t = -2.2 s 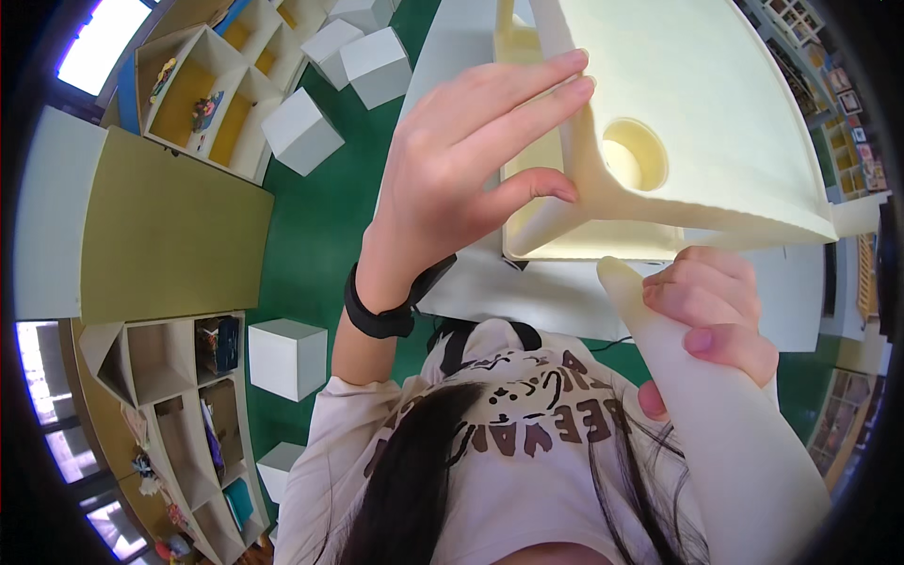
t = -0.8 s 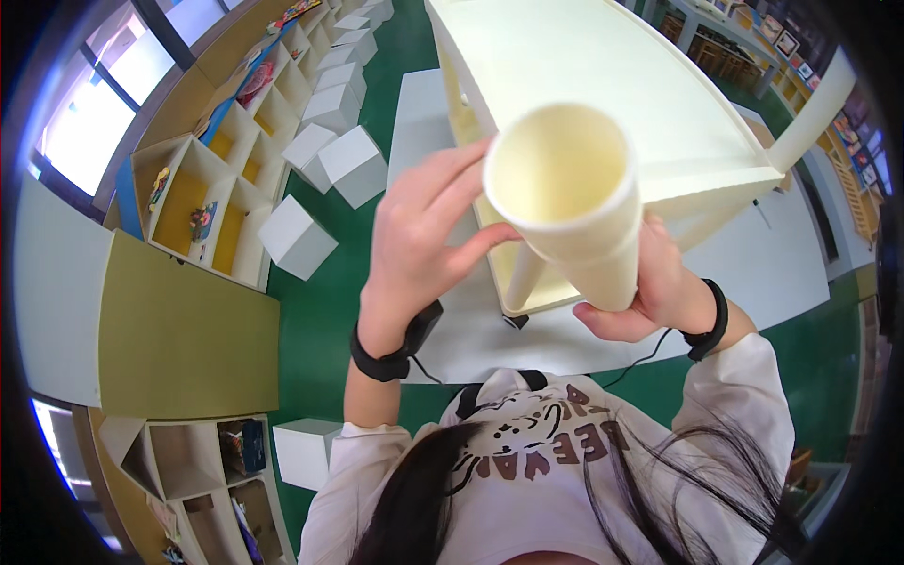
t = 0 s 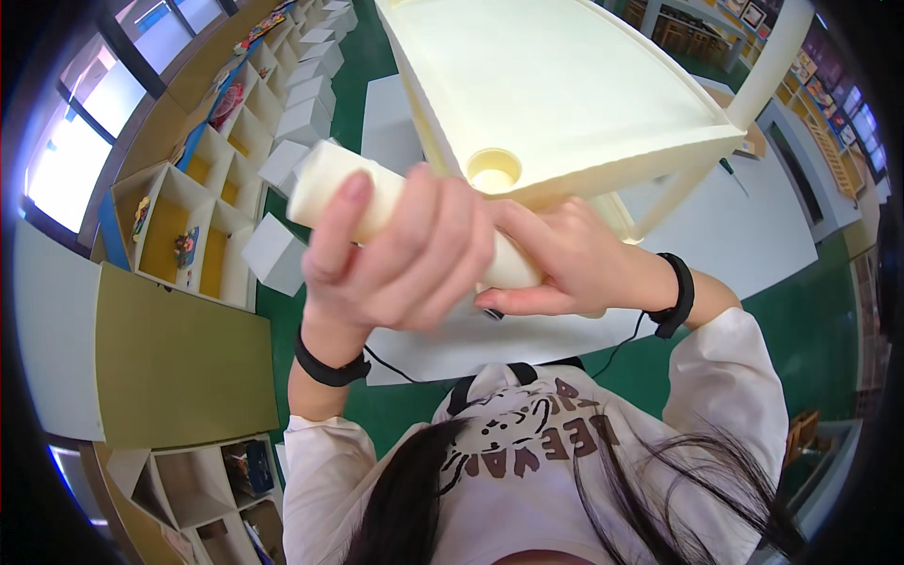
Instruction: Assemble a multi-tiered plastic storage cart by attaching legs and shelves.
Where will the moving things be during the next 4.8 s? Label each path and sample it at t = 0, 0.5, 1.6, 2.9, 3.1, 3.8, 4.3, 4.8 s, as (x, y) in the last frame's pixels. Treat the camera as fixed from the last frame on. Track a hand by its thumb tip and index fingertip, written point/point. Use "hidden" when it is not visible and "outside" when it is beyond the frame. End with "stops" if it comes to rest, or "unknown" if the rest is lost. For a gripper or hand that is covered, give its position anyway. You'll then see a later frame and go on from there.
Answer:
cream plastic cart leg tube: (438, 233) (412, 195) (403, 18) (458, 28) (483, 25) (499, 28) (492, 0) outside
cream plastic wheeled storage cart: (551, 85) (551, 85) (551, 85) (551, 85) (583, 75) (589, 68) (580, 74) (574, 64)
left hand: (460, 202)/(461, 208) (263, 128)/(236, 129) outside outside outside (444, 61)/(467, 18) outside unknown
right hand: (491, 296)/(480, 220) (559, 277)/(552, 187) (598, 189)/(608, 140) (520, 176)/(535, 120) (514, 221)/(543, 160) (507, 221)/(571, 170) (503, 215)/(561, 165) (508, 210)/(567, 166)

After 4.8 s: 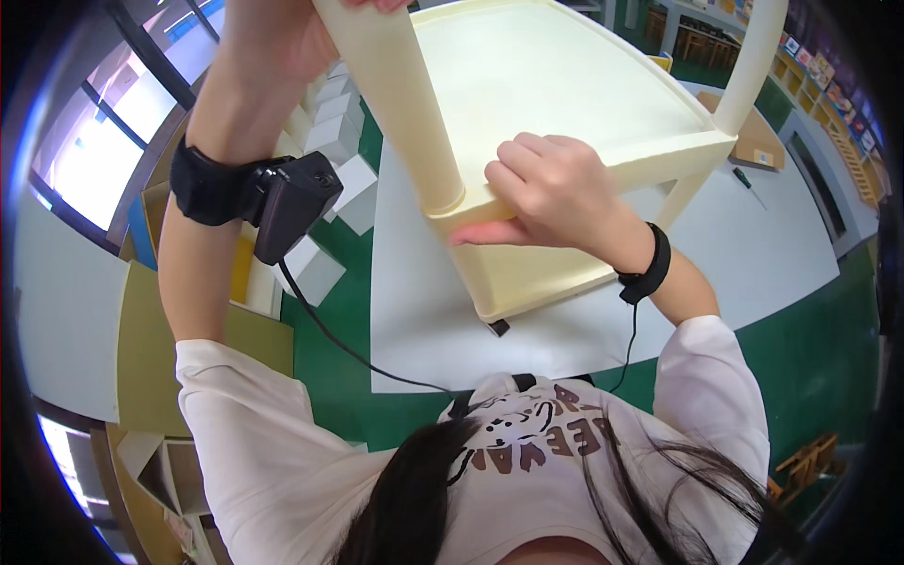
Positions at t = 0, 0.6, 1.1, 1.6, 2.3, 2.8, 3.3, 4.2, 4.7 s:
cream plastic cart leg tube: (374, 35) (385, 7) outside outside outside outside outside (393, 10) (396, 1)
cream plastic wheeled storage cart: (544, 85) (540, 79) (532, 75) (540, 72) (550, 68) (552, 70) (548, 66) (540, 66) (545, 72)

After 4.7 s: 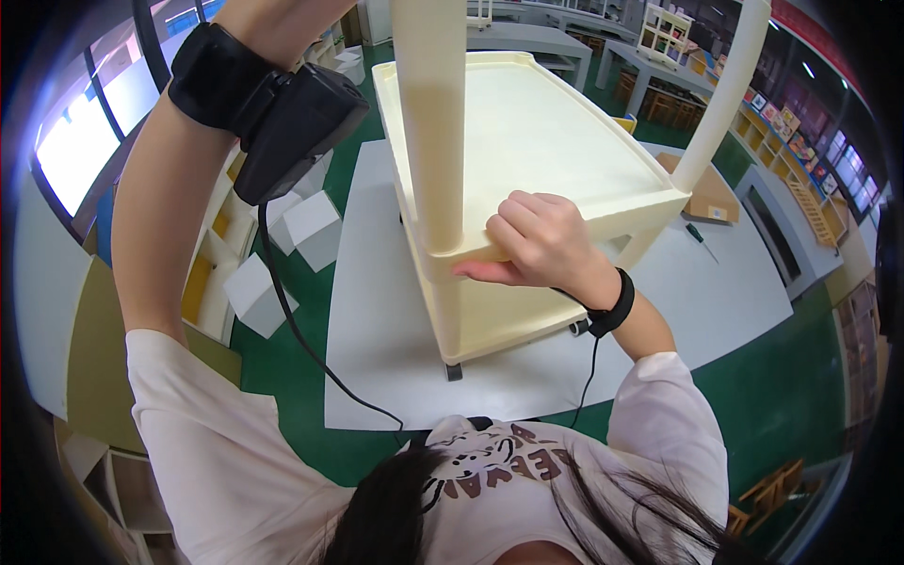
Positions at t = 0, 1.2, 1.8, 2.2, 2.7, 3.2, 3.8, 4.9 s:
cream plastic cart leg tube: (429, 56) (436, 82) (410, 84) (402, 90) (402, 72) (402, 46) (495, 73) (807, 225)
cream plastic wheeled storage cart: (530, 134) hidden hidden (534, 138) (531, 143) (542, 147) (552, 160) (571, 166)
left hand: outside outside outside outside outside outside (352, 56)/(361, 65) (360, 117)/(368, 108)

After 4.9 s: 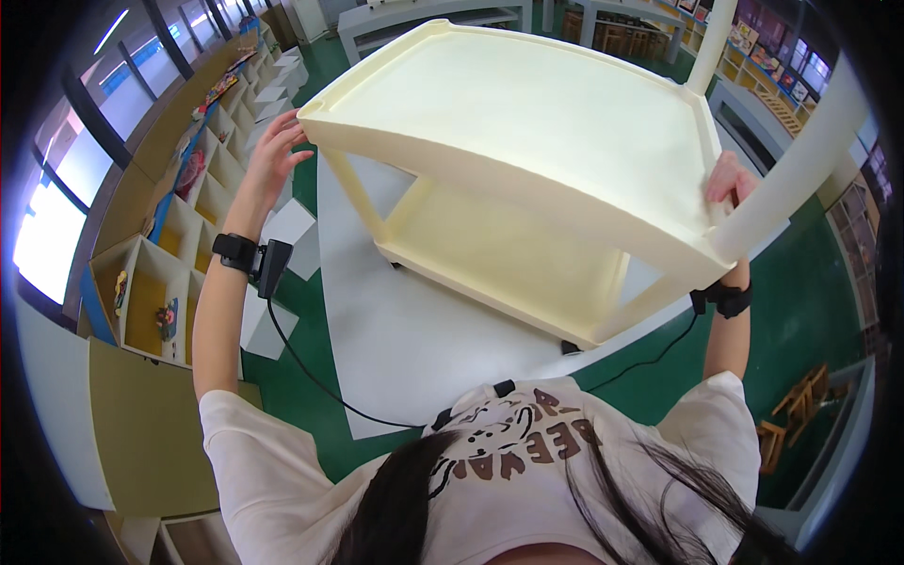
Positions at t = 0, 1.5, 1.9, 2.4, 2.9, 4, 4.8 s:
cream plastic cart leg tube: hidden (404, 172) (402, 182) (385, 196) (368, 189) (387, 252) (248, 78)
cream plastic wheeled storage cart: (530, 120) (555, 129) stops
left hand: (295, 124)/(302, 111) (417, 206)/(416, 183) (424, 216)/(433, 190) (408, 212)/(414, 204) (376, 179)/(373, 171) (407, 255)/(401, 258) (209, 41)/(217, 42)
right hand: (746, 187)/(716, 185) (793, 272)/(781, 253) (789, 313)/(768, 290) (787, 307)/(768, 285) (779, 264)/(773, 248) (714, 248)/(716, 256) (713, 249)/(714, 257)

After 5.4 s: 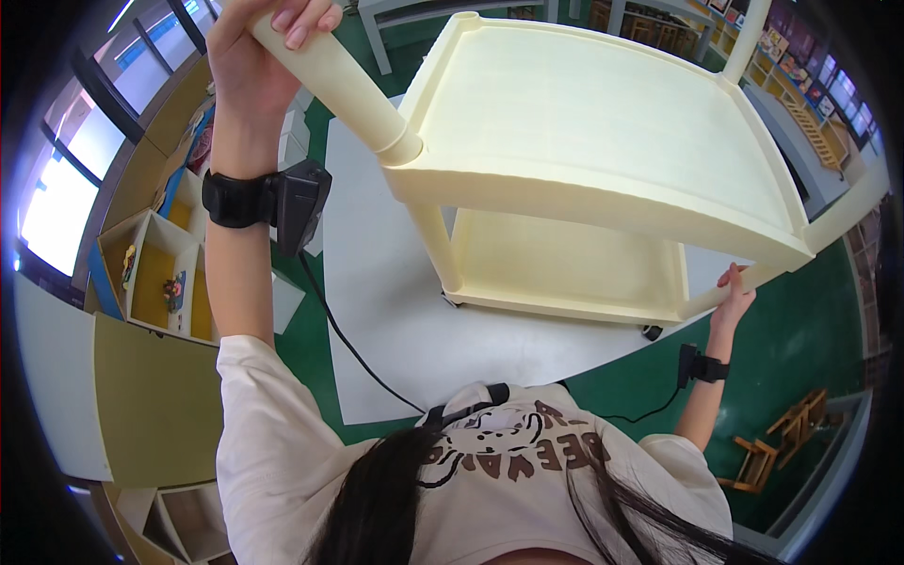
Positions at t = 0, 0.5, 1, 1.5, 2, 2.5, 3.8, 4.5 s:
cream plastic cart leg tube: (290, 31) (308, 34) (339, 31) (354, 29) outside outside (344, 19) (320, 12)

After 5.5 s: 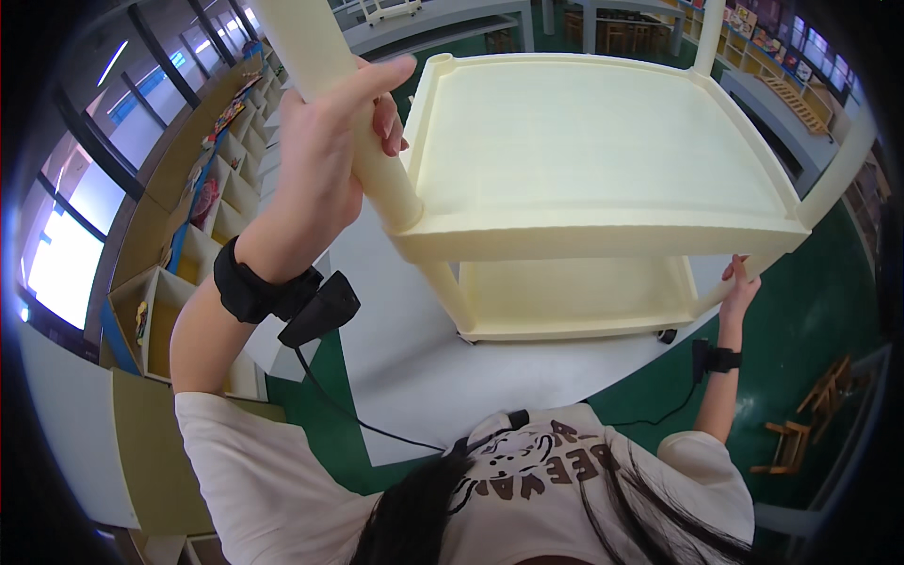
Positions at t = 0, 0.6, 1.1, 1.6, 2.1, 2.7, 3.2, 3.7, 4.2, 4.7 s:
left hand: (406, 68)/(381, 91) (380, 113)/(351, 115) (343, 157)/(341, 127) (394, 64)/(371, 58) (402, 88)/(365, 111) (382, 120)/(349, 125) (353, 159)/(337, 135) (340, 179)/(341, 144) (321, 199)/(334, 159) (401, 97)/(380, 105)
right hand: (736, 256)/(737, 261) (735, 259)/(736, 263) (736, 262)/(736, 268) (735, 256)/(736, 263) (734, 257)/(735, 262) (735, 258)/(735, 263) (735, 263)/(734, 269) (744, 276)/(743, 276) (749, 277)/(746, 272) (736, 262)/(734, 269)

